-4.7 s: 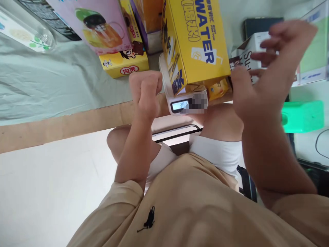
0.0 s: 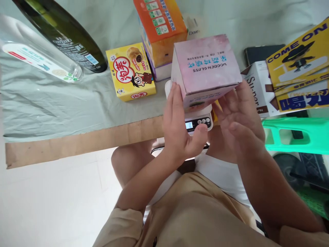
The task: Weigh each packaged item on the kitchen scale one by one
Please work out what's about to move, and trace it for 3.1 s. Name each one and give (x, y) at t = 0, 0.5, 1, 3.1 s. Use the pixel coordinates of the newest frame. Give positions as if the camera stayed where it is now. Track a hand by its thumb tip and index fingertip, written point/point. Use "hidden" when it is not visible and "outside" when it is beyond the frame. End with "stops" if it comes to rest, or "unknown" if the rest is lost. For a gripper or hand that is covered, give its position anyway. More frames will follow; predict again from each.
pink glass cup box: (205, 72) (207, 69) (207, 69) (254, 20)
left hand: (202, 132)/(191, 84) (148, 85)/(145, 91) (156, 85)/(166, 93) (169, 91)/(172, 103)

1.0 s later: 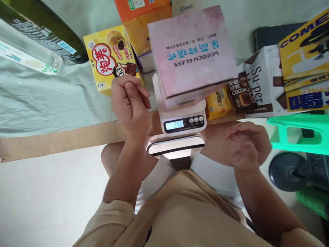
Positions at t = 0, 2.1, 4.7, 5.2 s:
pink glass cup box: (191, 58) outside (257, 31) (257, 31)
orange soap box: (143, 19) (143, 19) hidden (194, 53)
left hand: (129, 80)/(144, 90) (145, 88)/(155, 102) unknown
right hand: (239, 140)/(233, 130) outside unknown

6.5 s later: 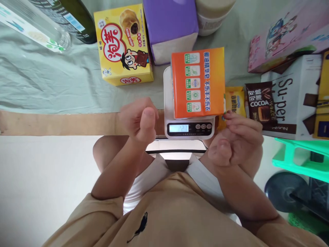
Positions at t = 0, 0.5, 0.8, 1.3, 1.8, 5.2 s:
yellow puff snack box: (123, 45) (123, 45) (123, 45) (123, 45) (123, 45) (161, 26)
left hand: (148, 106)/(154, 122) (148, 102)/(157, 122) (147, 100)/(156, 119) (148, 100)/(158, 120) (135, 100)/(151, 120) unknown
right hand: (222, 140)/(225, 127) (218, 138)/(221, 132) (219, 138)/(219, 132) (218, 140)/(223, 134) (193, 129)/(179, 58) (188, 145)/(204, 72)

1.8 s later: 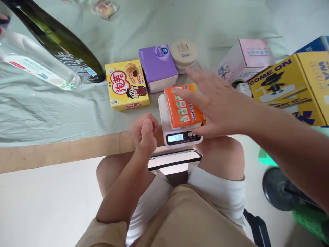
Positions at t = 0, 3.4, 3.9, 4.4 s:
yellow puff snack box: (127, 85) (160, 78) (187, 108) (183, 105)
right hand: (187, 136)/(172, 91) (187, 140)/(188, 100) unknown

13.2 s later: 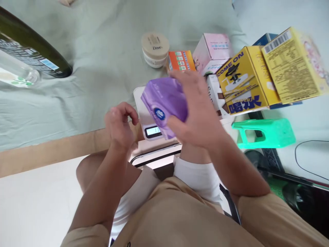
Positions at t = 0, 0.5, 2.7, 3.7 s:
purple tissue pack: (164, 106) (155, 108) (326, 37) hidden
left hand: (113, 106)/(136, 123) (123, 111)/(145, 120) (115, 102)/(138, 120) (89, 91)/(128, 115)
right hand: (173, 115)/(171, 73) (154, 116)/(155, 84) (207, 75)/(215, 64) (149, 59)/(155, 37)

